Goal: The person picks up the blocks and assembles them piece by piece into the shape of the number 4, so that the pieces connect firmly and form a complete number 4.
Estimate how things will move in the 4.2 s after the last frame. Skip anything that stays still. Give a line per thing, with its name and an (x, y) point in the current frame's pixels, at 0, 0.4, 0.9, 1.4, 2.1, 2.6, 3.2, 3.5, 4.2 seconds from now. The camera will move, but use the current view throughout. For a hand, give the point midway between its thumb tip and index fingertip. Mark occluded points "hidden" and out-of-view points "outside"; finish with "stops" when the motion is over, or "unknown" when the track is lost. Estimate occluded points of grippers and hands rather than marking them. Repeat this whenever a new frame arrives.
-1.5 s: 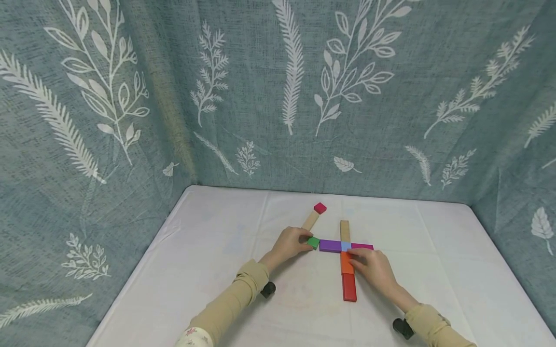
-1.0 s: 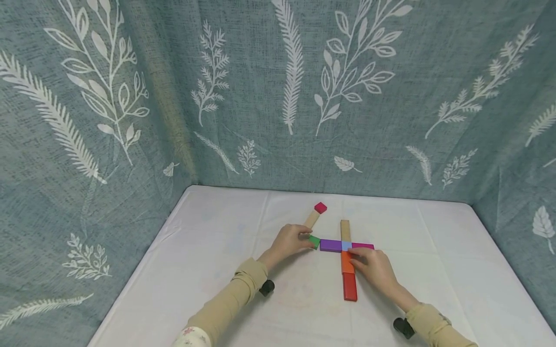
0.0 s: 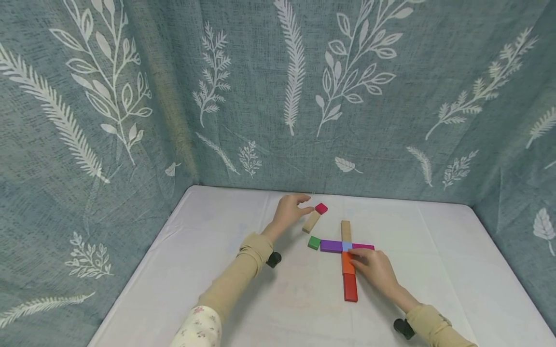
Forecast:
long natural wood block: (311, 222) (311, 222) (312, 221) (312, 222) (311, 223) (310, 215) (318, 204) (321, 204) (324, 219)
left hand: (300, 203) (300, 212) (300, 223) (299, 225) (297, 225) (298, 215) (304, 207) (308, 206) (310, 219)

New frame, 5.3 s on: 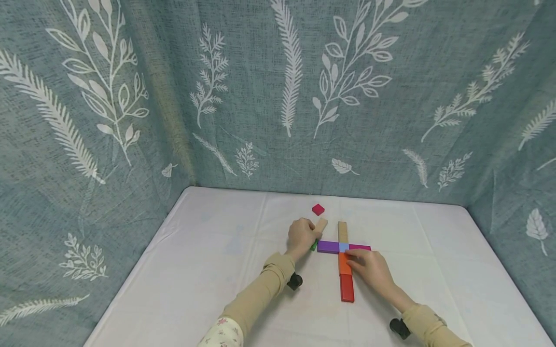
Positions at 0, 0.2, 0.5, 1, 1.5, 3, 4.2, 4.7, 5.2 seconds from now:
left hand: (306, 231) (306, 230) (305, 232) (305, 232) (305, 233) (304, 187) (306, 208) stops

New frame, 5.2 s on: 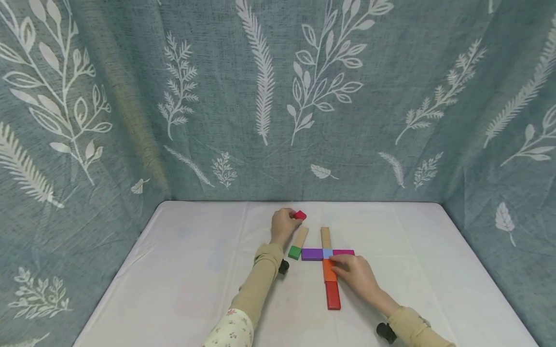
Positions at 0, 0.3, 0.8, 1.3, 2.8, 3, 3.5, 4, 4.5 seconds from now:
small red square block: (301, 216) (299, 215) (298, 207) (300, 199) (309, 220) (308, 222) (306, 224) (307, 224) hidden
left hand: (287, 216) (286, 215) (285, 206) (287, 198) (296, 216) (296, 217) stops

